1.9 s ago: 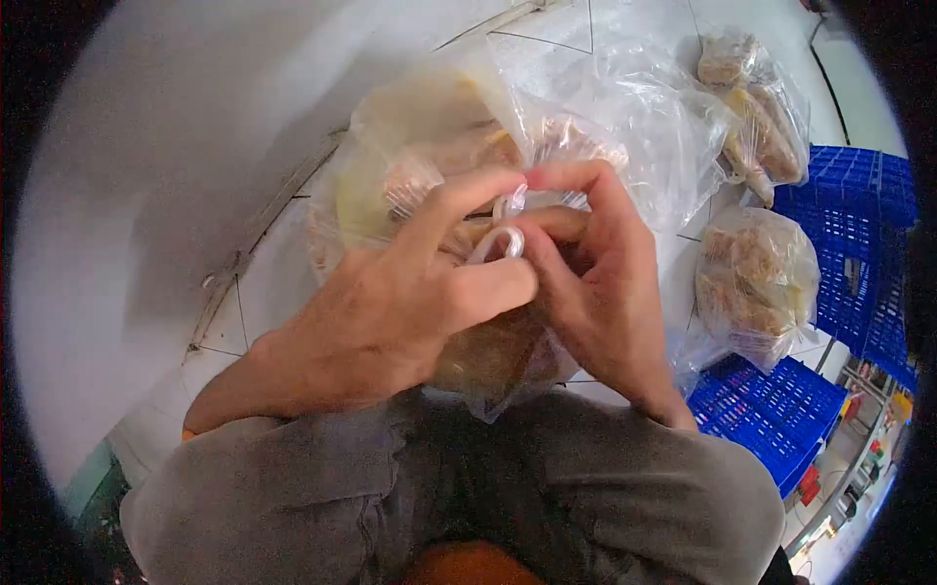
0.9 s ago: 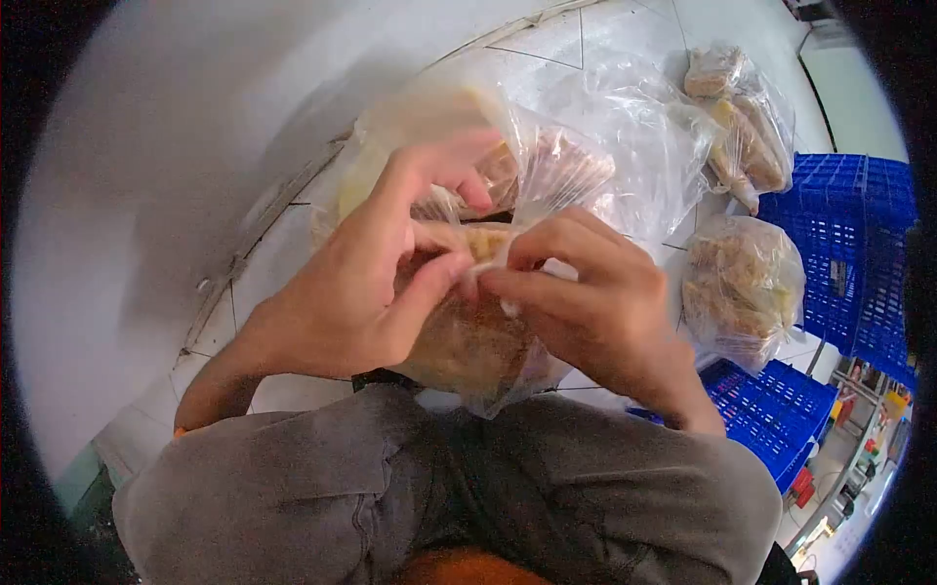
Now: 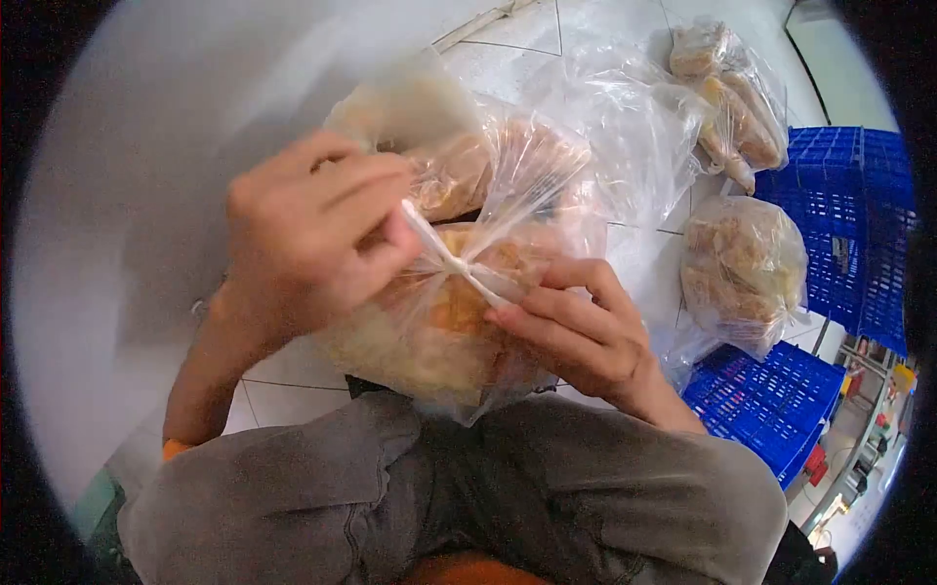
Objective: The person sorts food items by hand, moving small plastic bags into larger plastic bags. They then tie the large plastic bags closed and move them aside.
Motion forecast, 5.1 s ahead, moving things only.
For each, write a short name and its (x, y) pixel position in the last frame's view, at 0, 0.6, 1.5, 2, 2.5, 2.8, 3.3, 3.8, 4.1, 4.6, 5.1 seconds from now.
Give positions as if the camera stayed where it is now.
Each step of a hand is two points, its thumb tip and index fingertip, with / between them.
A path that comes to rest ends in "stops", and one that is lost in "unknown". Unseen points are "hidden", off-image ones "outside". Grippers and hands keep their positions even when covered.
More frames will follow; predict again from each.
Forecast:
knotted clear bag of chicken pieces: (461, 249) (459, 219) (456, 255) (449, 213) (488, 189) (494, 199) (478, 249) (592, 433) (600, 429) (581, 421) (581, 421)
empty clear plastic bag: (622, 124) (622, 124) (622, 124) (622, 124) (622, 124) (622, 124) (622, 124) (622, 124) (622, 124) (622, 124) (467, 165)
large clear bag of long chicken packs: (732, 102) (732, 102) (732, 102) (732, 102) (732, 102) (732, 102) (732, 102) (732, 102) (732, 102) (732, 102) (725, 135)
left hand: (384, 206)/(406, 183) (454, 266)/(462, 242) (358, 227)/(312, 223) (259, 205)/(270, 195) (327, 215)/(341, 190) (354, 219)/(369, 188) (436, 266)/(459, 229) (561, 417)/(591, 362) (530, 370)/(543, 353) (580, 175)/(604, 136) (420, 231)/(393, 204)
right hand: (522, 325)/(505, 305) (514, 319)/(524, 308) (571, 290)/(593, 317) (455, 289)/(470, 264) (437, 272)/(459, 253) (429, 288)/(482, 254) (452, 391)/(483, 396) (596, 501)/(594, 498) (626, 519)/(628, 517) (721, 221)/(722, 221) (732, 165)/(720, 157)

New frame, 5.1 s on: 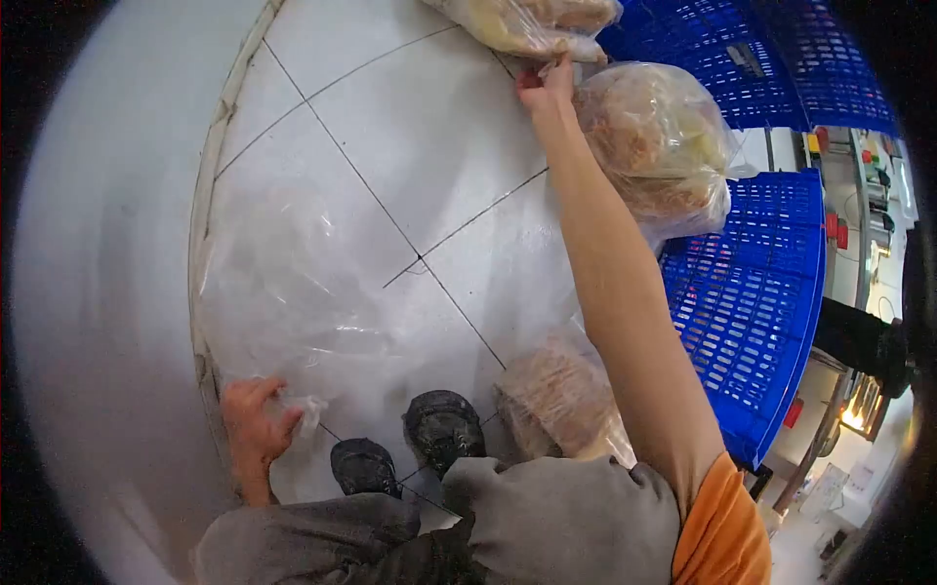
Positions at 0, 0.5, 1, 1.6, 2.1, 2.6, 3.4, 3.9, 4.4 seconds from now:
empty clear plastic bag: (300, 300) (281, 297) (294, 277) (293, 278) (271, 374) stops
large clear bag of long chicken packs: (534, 22) (525, 15) outside outside outside (453, 78) (435, 144) (448, 223) (407, 175)
left hand: (308, 404)/(279, 379) (275, 352)/(251, 325) (322, 298)/(294, 290) (321, 301)/(295, 294) (322, 300)/(296, 293) (293, 310)/(267, 296) (300, 152)/(312, 132) (299, 211)/(297, 199) (216, 140)/(254, 129)
right hand: (563, 47)/(545, 47) (558, 41)/(552, 44) (571, 44)/(552, 50) (502, 52)/(526, 20) (493, 3)/(497, 22) (387, 233)/(412, 203) (571, 134)/(509, 132) (612, 148)/(537, 152) (537, 229)/(606, 60)

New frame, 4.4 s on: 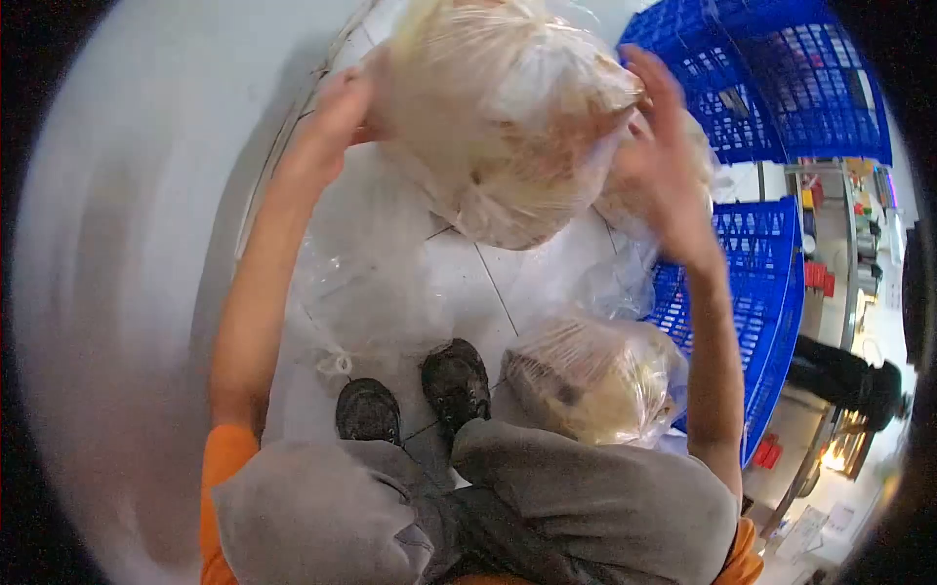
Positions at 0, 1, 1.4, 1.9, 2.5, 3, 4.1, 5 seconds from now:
large clear bag of long chicken packs: (505, 117) (482, 110) (482, 103) (484, 109) (473, 131) (452, 152) (506, 203) (497, 137)
left hand: (379, 57)/(384, 70) (441, 190)/(413, 140) (485, 169)/(468, 98) (389, 113)/(382, 100) (405, 114)/(401, 125) (435, 184)/(365, 117) (358, 149)/(355, 138) (437, 189)/(391, 108)
right hand: (596, 122)/(626, 69) (597, 75)/(589, 88) (556, 67)/(589, 57) (576, 58)/(583, 60) (573, 83)/(558, 99) (564, 99)/(553, 117) (652, 109)/(674, 108) outside

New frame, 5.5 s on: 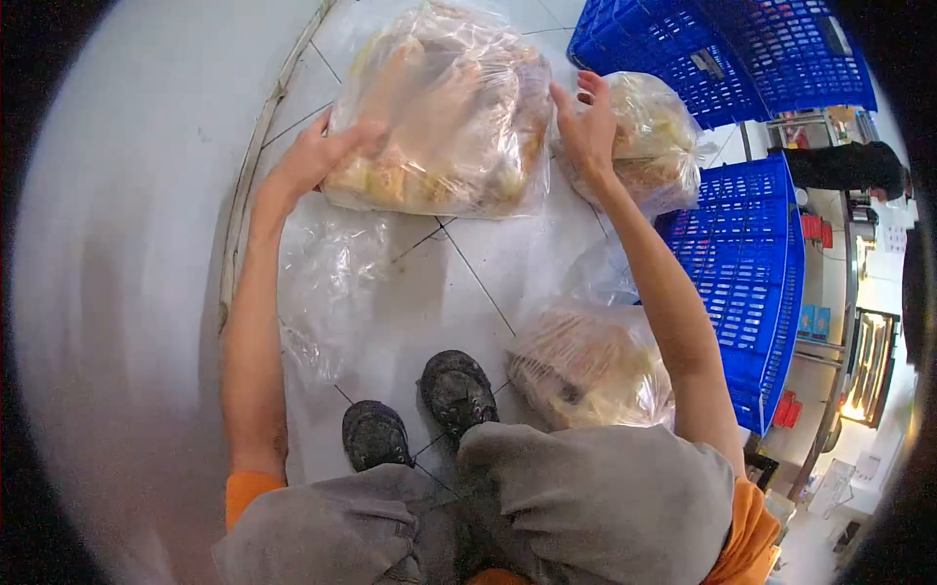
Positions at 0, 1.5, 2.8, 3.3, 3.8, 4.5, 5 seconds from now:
large clear bag of long chicken packs: (442, 117) (428, 109) (435, 112) (517, 162) (537, 171) (528, 193) (511, 181)
left hand: (379, 127)/(354, 112) (417, 145)/(375, 100) (399, 230)/(342, 179) (408, 239)/(386, 179) (549, 236)/(573, 171) (428, 138)/(419, 65) unknown
right hand: (550, 80)/(580, 70) (471, 1)/outside (416, 8)/(430, 12) (579, 15)/(590, 61) (585, 28)/(588, 67) (611, 30)/(610, 92) unknown

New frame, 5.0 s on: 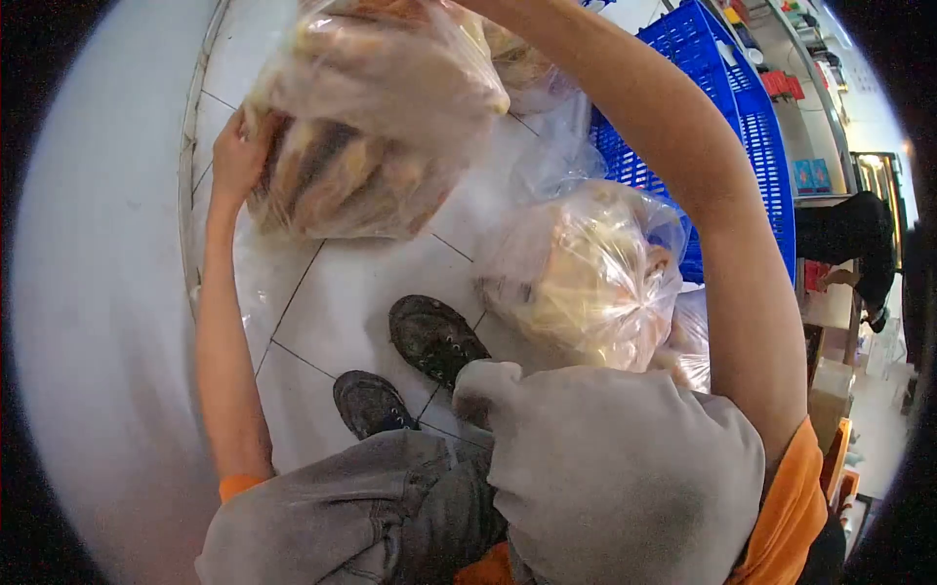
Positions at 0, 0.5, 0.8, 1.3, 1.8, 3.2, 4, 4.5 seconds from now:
large clear bag of long chicken packs: (385, 112) (386, 108) (386, 106) (372, 123) (362, 119) (434, 227) (397, 211) (278, 217)

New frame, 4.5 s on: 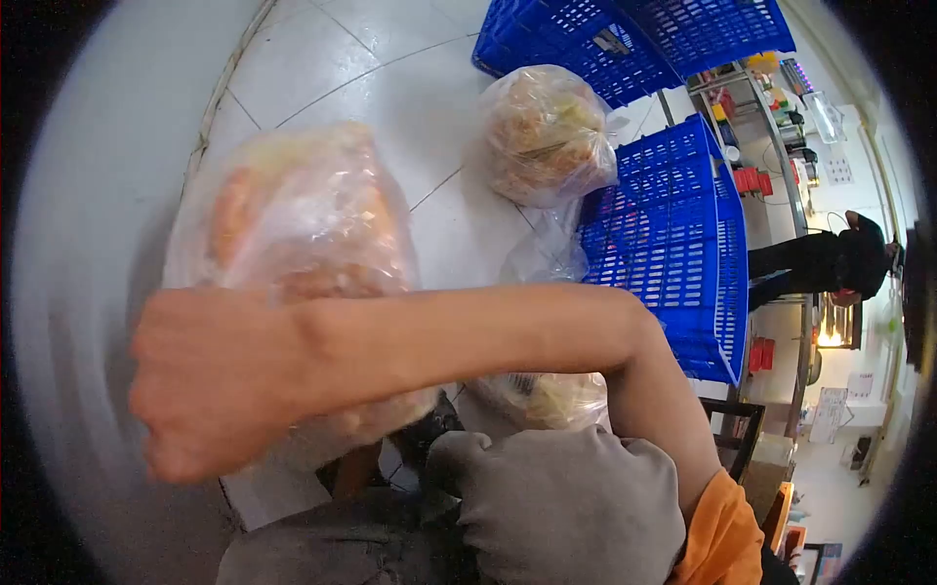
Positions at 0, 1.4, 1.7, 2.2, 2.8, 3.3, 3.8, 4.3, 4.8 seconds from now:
large clear bag of long chicken packs: (300, 271) (234, 242) stops
round yellowish bag of chicken: (545, 135) (546, 133) (540, 149) (507, 209) (497, 192) (494, 199) (481, 200) stops
left hand: (348, 334)/(271, 379) (429, 360)/(427, 356) (424, 328)/(424, 320) (520, 295)/(515, 230) (454, 242)/(483, 185) (488, 294)/(479, 279) (456, 282)/(447, 261) (447, 253)/(448, 236) (450, 270)/(460, 258)
right hand: (188, 455)/(187, 407) (573, 104)/(565, 113) (547, 150)/(556, 162) (545, 237)/(529, 233) (506, 280)/(506, 233) (545, 272)/(550, 241) (474, 265)/(469, 244) (531, 263)/(525, 246) (505, 247)/(497, 227)

